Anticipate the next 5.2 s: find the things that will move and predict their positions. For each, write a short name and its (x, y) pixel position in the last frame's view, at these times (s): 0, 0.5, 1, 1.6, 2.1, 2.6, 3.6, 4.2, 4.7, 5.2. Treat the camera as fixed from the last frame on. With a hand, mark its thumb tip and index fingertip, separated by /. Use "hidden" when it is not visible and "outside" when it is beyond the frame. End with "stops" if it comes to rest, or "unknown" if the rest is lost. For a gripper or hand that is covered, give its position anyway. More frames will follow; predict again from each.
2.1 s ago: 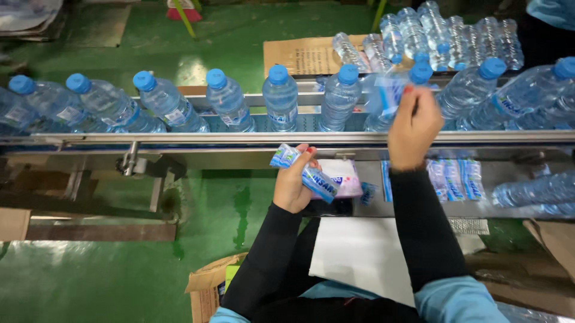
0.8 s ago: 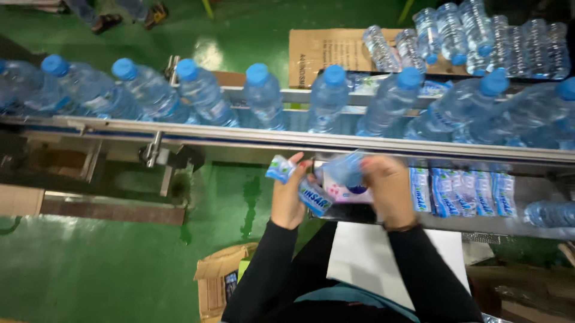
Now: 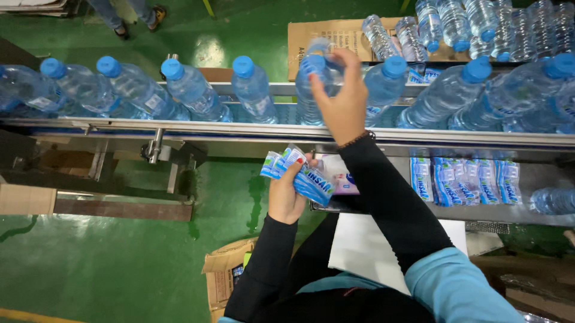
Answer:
bunch of blue label sleeves: (299, 177) (280, 169) (300, 160) (281, 163) (254, 171) (226, 188) (194, 189) (224, 167) (214, 173) (260, 160)
blue label sleeve: (317, 70) (276, 106) (276, 106) hidden hidden hidden hidden hidden hidden hidden
blue label sleeve: hidden hidden hidden (336, 56) (239, 63) (197, 50) (146, 105) hidden hidden hidden
blue label sleeve: hidden hidden hidden hidden hidden hidden hidden (178, 79) (120, 99) (120, 99)
left hand: (302, 163)/(302, 152) (289, 153)/(286, 153) (310, 141)/(302, 150) (275, 148)/(276, 138) (251, 161)/(250, 146) (221, 180)/(220, 166) (187, 178)/(181, 172) (220, 159)/(218, 142) (212, 154)/(213, 151) (258, 150)/(256, 134)
right hand: (312, 77)/(335, 53) (299, 176)/(308, 164) (325, 174)/(328, 156) (343, 76)/(339, 83) (252, 63)/(251, 59) (198, 39)/(212, 38) (150, 122)/(150, 71) (295, 81)/(292, 94) (224, 129)/(246, 102) (335, 89)/(330, 100)

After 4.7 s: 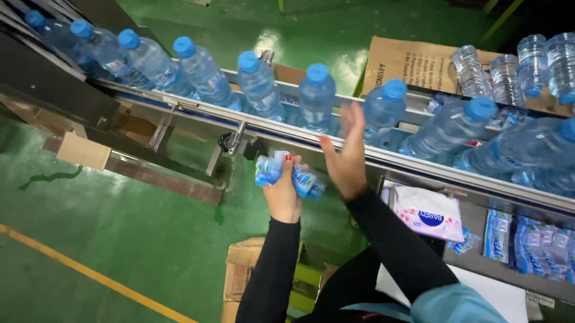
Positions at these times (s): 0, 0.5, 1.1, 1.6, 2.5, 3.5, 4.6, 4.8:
bunch of blue label sleeves: (287, 176) (340, 175) (322, 175) (376, 184) (408, 193) (432, 216) (409, 205) (412, 205)
blue label sleeve: hidden (517, 116) (397, 127) (397, 127) hidden hidden hidden hidden
blue label sleeve: hidden hidden (353, 184) (473, 94) hidden hidden hidden hidden
left hand: (291, 157)/(291, 153) (342, 166)/(340, 147) (346, 162)/(336, 158) (381, 167)/(382, 152) (413, 180)/(415, 165) (444, 205)/(444, 188) (427, 192)/(421, 183) (430, 195)/(421, 190)
right hand: (318, 138)/(346, 115) (465, 127)/(452, 136) (357, 180)/(362, 169) (474, 119)/(481, 124) (574, 140)/(571, 140) outside (428, 211)/(433, 202) (448, 215)/(451, 209)

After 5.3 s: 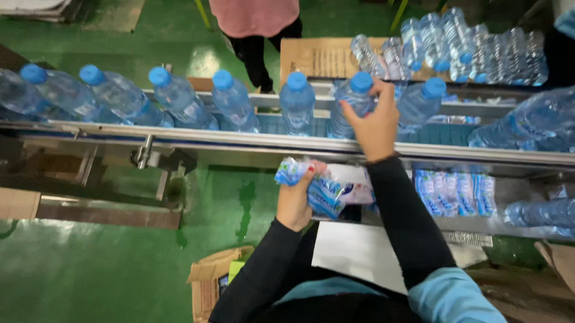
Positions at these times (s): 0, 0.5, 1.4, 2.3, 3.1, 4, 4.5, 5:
bunch of blue label sleeves: (313, 187) (307, 188) (343, 206) (373, 230) (337, 200) (323, 198) (298, 186) (311, 189)
blue label sleeve: (356, 105) (306, 119) hidden hidden hidden hidden hidden hidden
blue label sleeve: hidden hidden hidden hidden hidden (414, 84) (327, 122) (327, 122)
left hand: (317, 169)/(315, 164) (320, 176)/(310, 169) (340, 191)/(347, 185) (375, 195)/(384, 206) (348, 188)/(345, 185) (325, 184)/(330, 179) (307, 171)/(303, 169) (312, 173)/(316, 165)
right hand: (345, 103)/(371, 94) (326, 198)/(329, 183) (454, 115)/(527, 99) (422, 203)/(424, 197) (362, 206)/(362, 196) (422, 87)/(422, 93) (333, 157)/(342, 144) (381, 95)/(386, 100)

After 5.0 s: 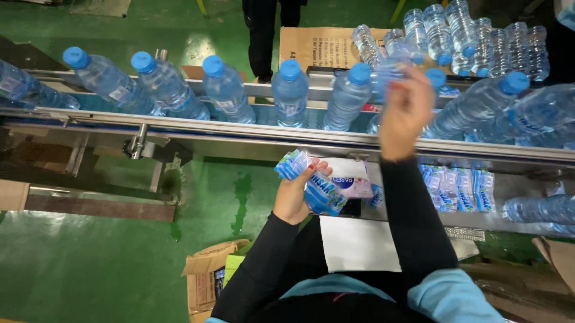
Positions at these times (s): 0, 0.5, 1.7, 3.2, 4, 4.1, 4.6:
bunch of blue label sleeves: (312, 182) (286, 176) (301, 173) (293, 155) (171, 107) (144, 140) (334, 196)
water bottle with blue cap: hidden hidden hidden (196, 91) (215, 86) (208, 99) (376, 195)
blue label sleeve: (394, 76) (305, 113) hidden hidden hidden hidden hidden
blue label sleeve: hidden hidden hidden (407, 160) (381, 97) (371, 99) (384, 116)
left hand: (313, 166)/(317, 158) (304, 164)/(296, 160) (324, 167)/(319, 165) (327, 148)/(312, 145) (220, 89)/(177, 84) (207, 112)/(148, 102) (384, 211)/(367, 173)
right hand: (388, 86)/(393, 92) (319, 162)/(324, 160) (338, 182)/(338, 179) (420, 159)/(419, 160) (360, 97)/(393, 72) (354, 104)/(390, 77) (417, 195)/(416, 187)

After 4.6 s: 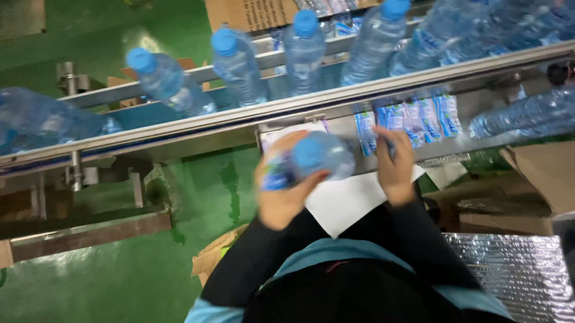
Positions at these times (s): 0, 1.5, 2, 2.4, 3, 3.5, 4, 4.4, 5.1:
bunch of blue label sleeves: (277, 172) (211, 173) (34, 125) (24, 142) (189, 174) (113, 148) (131, 187) (159, 196) (181, 187)
water bottle with blue cap: (322, 157) (357, 144) stops
water bottle with blue cap: hidden (236, 68) (192, 77) (154, 87) (164, 87) (164, 87) (164, 87) (164, 87) hidden
blue label sleeve: hidden hidden hidden hidden (207, 172) (205, 280) (112, 84) (86, 121) hidden
left hand: (330, 172)/(305, 138) (226, 151)/(222, 164) (71, 99)/(31, 112) (64, 117)/(12, 141) (191, 159)/(188, 154) (98, 128)/(60, 126) (116, 177)/(104, 160) (150, 184)/(146, 177) (159, 173)/(165, 158)
right hand: (375, 141)/(373, 133) (221, 84)/(238, 33) (182, 103)/(193, 47) (148, 115)/(153, 52) (208, 162)/(206, 157) (213, 248)/(218, 247) (111, 91)/(123, 71) (95, 142)/(107, 94) (160, 53)/(172, 63)

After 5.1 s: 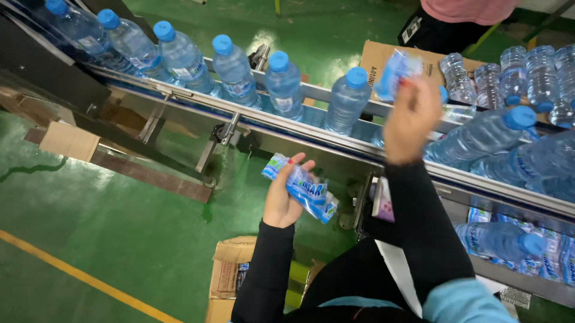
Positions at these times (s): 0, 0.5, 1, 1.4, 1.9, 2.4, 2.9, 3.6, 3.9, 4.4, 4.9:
bunch of blue label sleeves: (302, 187) (281, 183) (327, 191) (311, 189) (338, 201) (331, 198) (326, 189) (340, 195) (330, 191) (347, 199) (345, 192)
blue label sleeve: (398, 76) (307, 107) hidden hidden hidden hidden hidden hidden hidden hidden hidden
blue label sleeve: hidden hidden (418, 120) (345, 111) (307, 108) hidden hidden hidden hidden hidden hidden
blue label sleeve: hidden hidden hidden hidden (359, 186) (378, 113) (336, 114) hidden hidden hidden hidden
blue label sleeve: hidden hidden hidden hidden hidden hidden (349, 198) (414, 101) (375, 125) (333, 115) hidden
blue label sleeve: hidden hidden hidden hidden hidden hidden hidden hidden hidden (372, 189) (419, 114)
left hand: (294, 166)/(302, 156) (291, 168)/(288, 167) (323, 173)/(329, 161) (306, 174)/(308, 164) (337, 174)/(338, 166) (335, 178)/(336, 170) (341, 176)/(330, 172) (341, 179)/(345, 170) (332, 173)/(332, 172) (355, 170)/(357, 170) (344, 171)/(348, 168)
right hand: (393, 84)/(390, 94) (314, 137)/(330, 119) (409, 139)/(411, 132) (334, 117)/(378, 82) (384, 183)/(379, 180) (363, 116)/(412, 91) (342, 202)/(348, 194) (410, 107)/(431, 106) (361, 126)/(416, 94) (382, 195)/(383, 188) (403, 120)/(448, 106)

